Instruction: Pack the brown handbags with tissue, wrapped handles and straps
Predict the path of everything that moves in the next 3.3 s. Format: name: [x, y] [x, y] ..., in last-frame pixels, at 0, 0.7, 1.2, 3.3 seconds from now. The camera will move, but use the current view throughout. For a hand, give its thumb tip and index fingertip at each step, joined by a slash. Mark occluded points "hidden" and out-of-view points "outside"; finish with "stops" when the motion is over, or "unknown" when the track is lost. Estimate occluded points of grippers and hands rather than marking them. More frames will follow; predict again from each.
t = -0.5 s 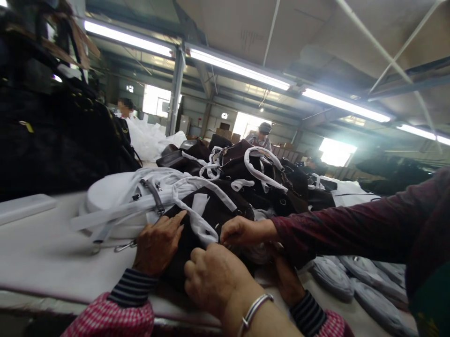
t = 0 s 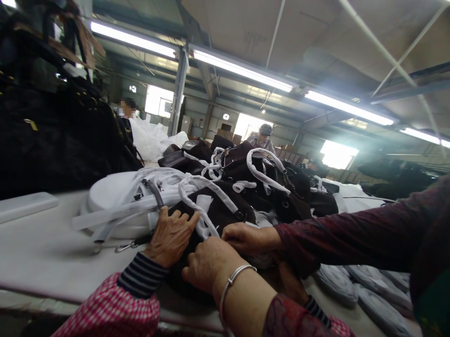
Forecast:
dark brown handbag with wrapped handles: [200, 234] [197, 228] [212, 217] [218, 221]
left hand: [185, 224]/[199, 215] [206, 222]/[212, 206] [201, 214]/[199, 207] [197, 222]/[196, 220]

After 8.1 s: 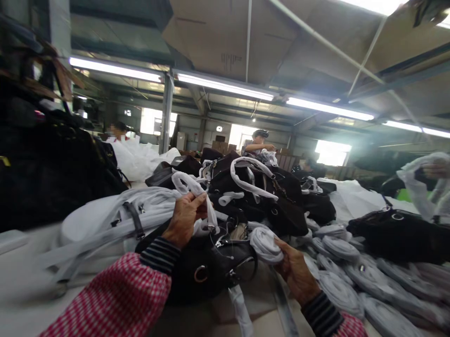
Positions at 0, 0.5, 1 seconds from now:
dark brown handbag with wrapped handles: [204, 257] [198, 263] [192, 275]
coiled strap in white wrapping: [266, 244] [260, 247] [255, 259]
left hand: [208, 194]/[207, 197] [204, 206]/[201, 209] [196, 219]/[195, 223]
right hand: [272, 238]/[268, 236] [266, 239]/[265, 243] [260, 250]/[257, 252]

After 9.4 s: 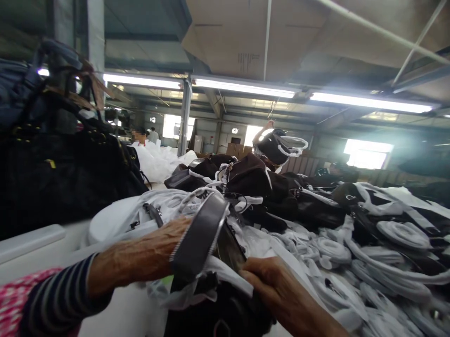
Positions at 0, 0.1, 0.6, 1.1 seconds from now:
dark brown handbag with wrapped handles: [214, 286] [211, 288] [193, 267] [196, 323]
right hand: [240, 268]/[252, 299] [242, 274]/[249, 293] [216, 235]/[226, 243] [262, 326]/[261, 326]

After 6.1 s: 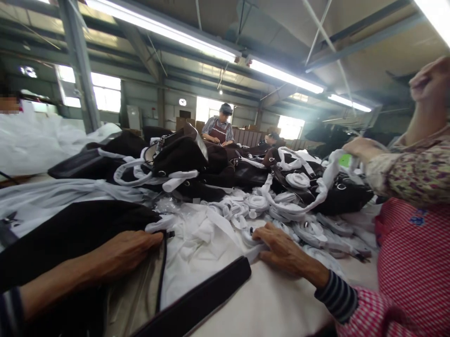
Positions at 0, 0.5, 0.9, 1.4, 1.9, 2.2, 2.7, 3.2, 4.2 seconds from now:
dark brown handbag with wrapped handles: hidden [75, 288] [78, 287] [81, 286] [85, 290] [83, 291] [85, 292] [86, 293] [84, 306]
right hand: [269, 254]/[257, 246] [252, 250]/[247, 249] [209, 228]/[204, 229] [198, 231]/[201, 233] [209, 245]/[219, 254] [198, 229]/[204, 245] [214, 264]/[223, 269] [196, 237]/[200, 243] [180, 271]/[183, 279]

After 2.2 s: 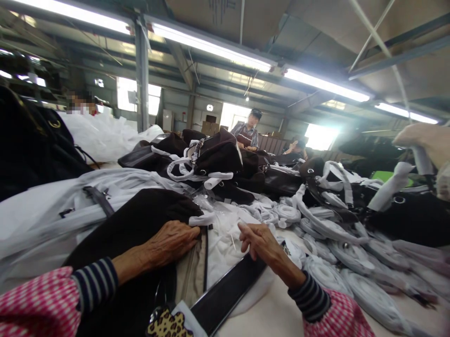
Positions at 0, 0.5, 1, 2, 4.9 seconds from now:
dark brown handbag with wrapped handles: [148, 257] [148, 259] [150, 260] [148, 270] [160, 250]
left hand: [193, 238]/[189, 243] [192, 239]/[188, 243] [189, 244]/[187, 243] [187, 242]/[189, 245] [191, 216]/[186, 224]
right hand: [237, 226]/[241, 243] [253, 261]/[259, 268] [233, 233]/[236, 240] [223, 260]/[225, 268] [218, 209]/[218, 222]

